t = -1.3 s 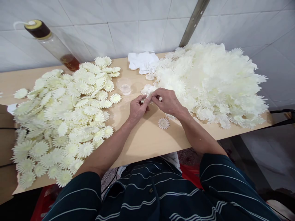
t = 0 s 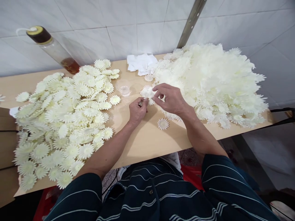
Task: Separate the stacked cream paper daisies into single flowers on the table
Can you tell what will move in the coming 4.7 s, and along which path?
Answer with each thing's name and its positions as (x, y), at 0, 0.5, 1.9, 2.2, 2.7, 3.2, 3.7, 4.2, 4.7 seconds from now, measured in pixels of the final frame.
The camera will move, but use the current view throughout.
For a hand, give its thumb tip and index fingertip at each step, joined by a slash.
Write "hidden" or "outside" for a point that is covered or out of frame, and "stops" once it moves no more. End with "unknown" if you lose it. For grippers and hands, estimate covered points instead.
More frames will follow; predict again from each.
right hand: (153, 98)/(156, 100) (148, 99)/(148, 93) (169, 80)/(171, 82) (165, 82)/(165, 82) (147, 99)/(157, 102) (151, 97)/(163, 99) (151, 91)/(162, 99) (147, 97)/(159, 102) (148, 97)/(155, 99)

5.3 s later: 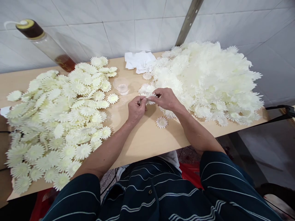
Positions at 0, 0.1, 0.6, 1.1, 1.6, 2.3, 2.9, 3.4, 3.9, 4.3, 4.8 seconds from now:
right hand: (144, 96)/(157, 100) (144, 95)/(158, 99) (144, 95)/(159, 100) (151, 87)/(161, 98) (148, 90)/(159, 100) (149, 87)/(151, 90) (147, 93)/(148, 95) (145, 92)/(148, 96) (146, 93)/(147, 97) (148, 90)/(149, 95) (157, 80)/(160, 88)

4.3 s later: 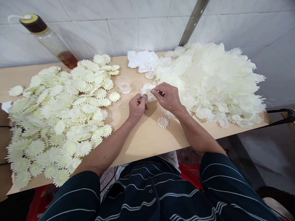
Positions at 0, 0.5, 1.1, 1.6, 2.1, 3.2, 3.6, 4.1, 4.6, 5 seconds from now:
left hand: (148, 93)/(145, 101) (149, 93)/(147, 101) (148, 92)/(148, 95) (149, 92)/(146, 100) (151, 95)/(149, 101) (148, 93)/(143, 93) (150, 93)/(147, 96) (150, 92)/(147, 97) (148, 91)/(146, 100) (149, 92)/(145, 100)
right hand: (151, 89)/(152, 95) (160, 79)/(162, 88) (155, 86)/(155, 88) (151, 91)/(151, 86) (149, 93)/(158, 98) (170, 81)/(173, 77) (151, 89)/(152, 88) (144, 94)/(162, 98) (146, 91)/(161, 99) (144, 95)/(162, 100)

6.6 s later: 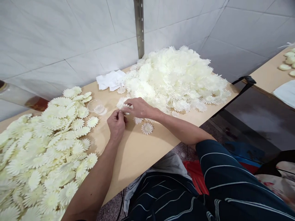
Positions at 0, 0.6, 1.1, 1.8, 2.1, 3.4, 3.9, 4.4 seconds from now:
left hand: (123, 108)/(125, 114) (121, 106)/(123, 115) (121, 106)/(122, 115) (117, 105)/(119, 114) (116, 105)/(119, 115) (121, 107)/(122, 116) (118, 106)/(122, 115) (122, 107)/(125, 116)
right hand: (121, 107)/(128, 109) (121, 109)/(136, 107) (113, 111)/(135, 109) (118, 103)/(139, 109) (120, 101)/(142, 107) (118, 109)/(137, 108) (123, 105)/(131, 107) (122, 110)/(131, 111)

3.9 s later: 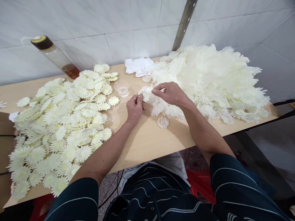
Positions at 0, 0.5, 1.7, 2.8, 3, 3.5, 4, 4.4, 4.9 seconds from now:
left hand: (143, 91)/(142, 102) (147, 94)/(145, 103) (145, 92)/(144, 102) (146, 93)/(145, 102) (148, 94)/(146, 103) (148, 94)/(145, 101) (143, 92)/(141, 99) (146, 97)/(147, 96) (157, 106)/(154, 96)
right hand: (149, 91)/(154, 96) (145, 96)/(153, 100) (149, 91)/(152, 97) (148, 85)/(154, 96) (144, 95)/(154, 100) (142, 93)/(159, 102) (152, 86)/(159, 95) (152, 90)/(155, 92) (158, 93)/(157, 89)

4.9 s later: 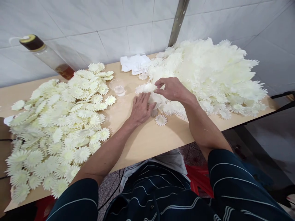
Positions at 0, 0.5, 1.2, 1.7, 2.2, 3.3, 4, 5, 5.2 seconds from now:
small stack of yellowish paper daisies: hidden hidden hidden (114, 105) (131, 100) (137, 103) stops
left hand: (154, 103)/(151, 94) (151, 101)/(152, 103) (120, 103)/(124, 106) (112, 103)/(115, 102) (127, 95)/(126, 102) (136, 99)/(134, 106) (134, 99)/(135, 107) (134, 99)/(133, 104) (137, 101)/(135, 105)
right hand: (155, 90)/(153, 87) (152, 86)/(150, 85) (149, 90)/(148, 92) (145, 97)/(144, 99) (136, 102)/(135, 91) (135, 106)/(135, 101) (134, 104)/(132, 95) (138, 101)/(142, 104) (140, 105)/(139, 103)

